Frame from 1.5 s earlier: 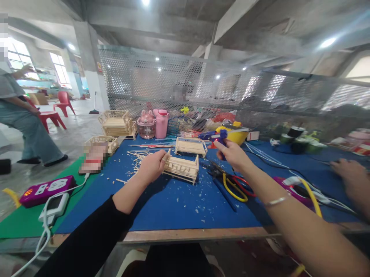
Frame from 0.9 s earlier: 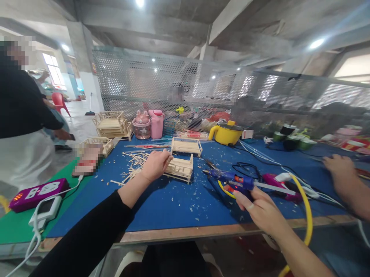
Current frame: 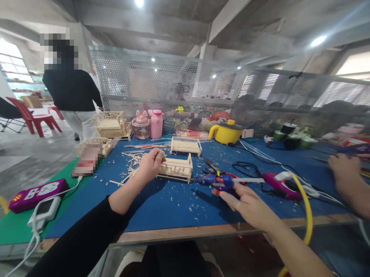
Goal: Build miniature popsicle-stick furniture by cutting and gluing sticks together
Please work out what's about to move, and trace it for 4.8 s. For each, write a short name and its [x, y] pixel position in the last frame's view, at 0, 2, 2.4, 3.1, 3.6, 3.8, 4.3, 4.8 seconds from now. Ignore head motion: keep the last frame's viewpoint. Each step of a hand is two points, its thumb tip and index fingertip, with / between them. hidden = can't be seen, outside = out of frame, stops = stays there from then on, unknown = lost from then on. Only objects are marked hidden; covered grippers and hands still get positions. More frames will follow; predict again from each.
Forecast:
blue hot glue gun: [219, 182] [208, 173] [208, 174] [234, 169] [193, 141] [190, 141] [193, 143] [193, 143]
thin wooden stick: [157, 155] hidden hidden hidden [161, 153] [161, 152] [177, 169] [180, 165]
left hand: [162, 153]/[163, 160] [162, 153]/[163, 160] [163, 153]/[163, 160] [163, 154]/[164, 159] [167, 156]/[169, 158] [168, 157]/[169, 161] [179, 166]/[178, 173] [171, 161]/[181, 168]
right hand: [217, 189]/[223, 200] [210, 179]/[208, 183] [210, 180]/[205, 179] [225, 175]/[223, 160] [192, 143]/[189, 138] [190, 141]/[189, 136] [177, 173]/[174, 170] [189, 165]/[185, 164]

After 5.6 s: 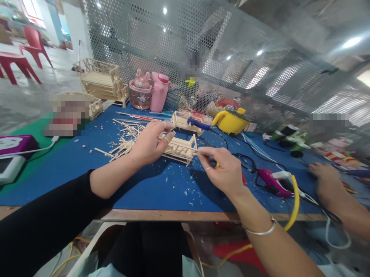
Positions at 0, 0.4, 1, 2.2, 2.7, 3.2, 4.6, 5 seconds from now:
thin wooden stick: [184, 146] [192, 150] [191, 153] [182, 146] [181, 146] [181, 147] [183, 146] hidden
left hand: [171, 134]/[174, 129] [186, 150]/[190, 132] [190, 153]/[192, 136] [169, 145]/[176, 130] stops
right hand: [201, 154]/[196, 151] [201, 152]/[199, 139] [199, 154]/[196, 154] [193, 153]/[195, 157] [194, 153]/[194, 158] [193, 155]/[193, 155] [192, 151]/[187, 132] [202, 155]/[199, 127]

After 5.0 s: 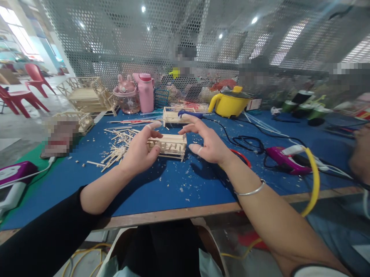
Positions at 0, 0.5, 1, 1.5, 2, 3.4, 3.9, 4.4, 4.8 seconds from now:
left hand: [156, 145]/[160, 124] [152, 135]/[151, 118] [120, 116]/[123, 125] [121, 118]/[121, 131] [136, 124]/[133, 113] [154, 138]/[154, 121] [153, 138]/[154, 122] [150, 133]/[150, 119] [151, 135]/[151, 120]
right hand: [190, 147]/[180, 119] [187, 138]/[186, 115] [209, 122]/[216, 132] [216, 117]/[215, 132] [190, 146]/[184, 122] [181, 146]/[170, 130] [181, 146]/[172, 132] [189, 147]/[181, 123] [183, 147]/[175, 125]

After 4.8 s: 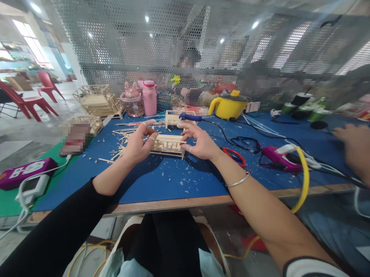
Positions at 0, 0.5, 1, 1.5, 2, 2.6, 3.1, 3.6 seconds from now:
left hand: [155, 135]/[155, 122] [155, 135]/[155, 122] [155, 135]/[155, 122] [155, 135]/[155, 122] [155, 135]/[155, 122] [155, 135]/[155, 122] [115, 116]/[113, 124] [133, 145]/[139, 144]
right hand: [183, 145]/[176, 127] [182, 145]/[173, 127] [182, 147]/[174, 131] [182, 147]/[173, 128] [185, 148]/[173, 127] [190, 146]/[181, 122] [205, 122]/[214, 135] [203, 124]/[202, 126]

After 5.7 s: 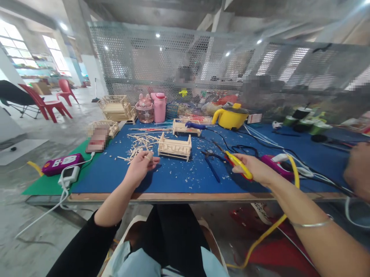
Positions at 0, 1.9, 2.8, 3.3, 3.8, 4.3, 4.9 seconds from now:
miniature wooden stick bed: [175, 147] [175, 147] [175, 147] [175, 147] [185, 143] [187, 143] [184, 143]
short wooden stick: hidden hidden [144, 175] [151, 171] [148, 162] hidden hidden
left hand: [155, 151]/[154, 156] [130, 158]/[137, 157] [137, 154]/[141, 153] [147, 167]/[149, 173] [143, 161]/[146, 168] [135, 141]/[137, 144] [134, 134]/[135, 135]

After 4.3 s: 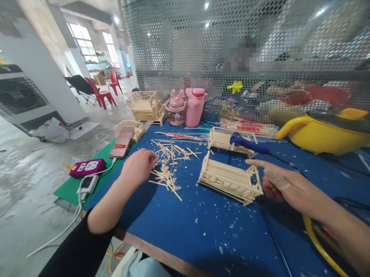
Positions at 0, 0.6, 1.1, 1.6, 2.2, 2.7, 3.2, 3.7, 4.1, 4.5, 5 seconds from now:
scissors with yellow and red handles: [312, 229] [312, 229] [312, 229] [312, 229] [312, 229] [312, 229] [312, 229] [346, 271] hidden outside hidden
miniature wooden stick bed: [230, 180] [224, 179] [220, 181] stops
short wooden stick: hidden hidden hidden [249, 218] [241, 212] [235, 207] [232, 225] [234, 222] [233, 221] [233, 224] [233, 232]
left hand: [155, 160]/[157, 162] [156, 147]/[158, 147] [212, 194]/[219, 183] [240, 218]/[286, 220] [223, 195]/[243, 176] [232, 212]/[223, 218] [235, 232]/[230, 234] [251, 236]/[229, 229] [252, 238]/[230, 230] [251, 243]/[238, 235] [249, 249]/[246, 241]
right hand: [262, 168]/[246, 164] [258, 183]/[240, 163] [272, 219]/[270, 208] [255, 222]/[251, 220] [249, 201]/[250, 204] [252, 210]/[250, 210] [276, 229]/[271, 218] [336, 253]/[328, 225] [280, 265]/[275, 228] [234, 245]/[245, 222] [228, 249]/[242, 221]

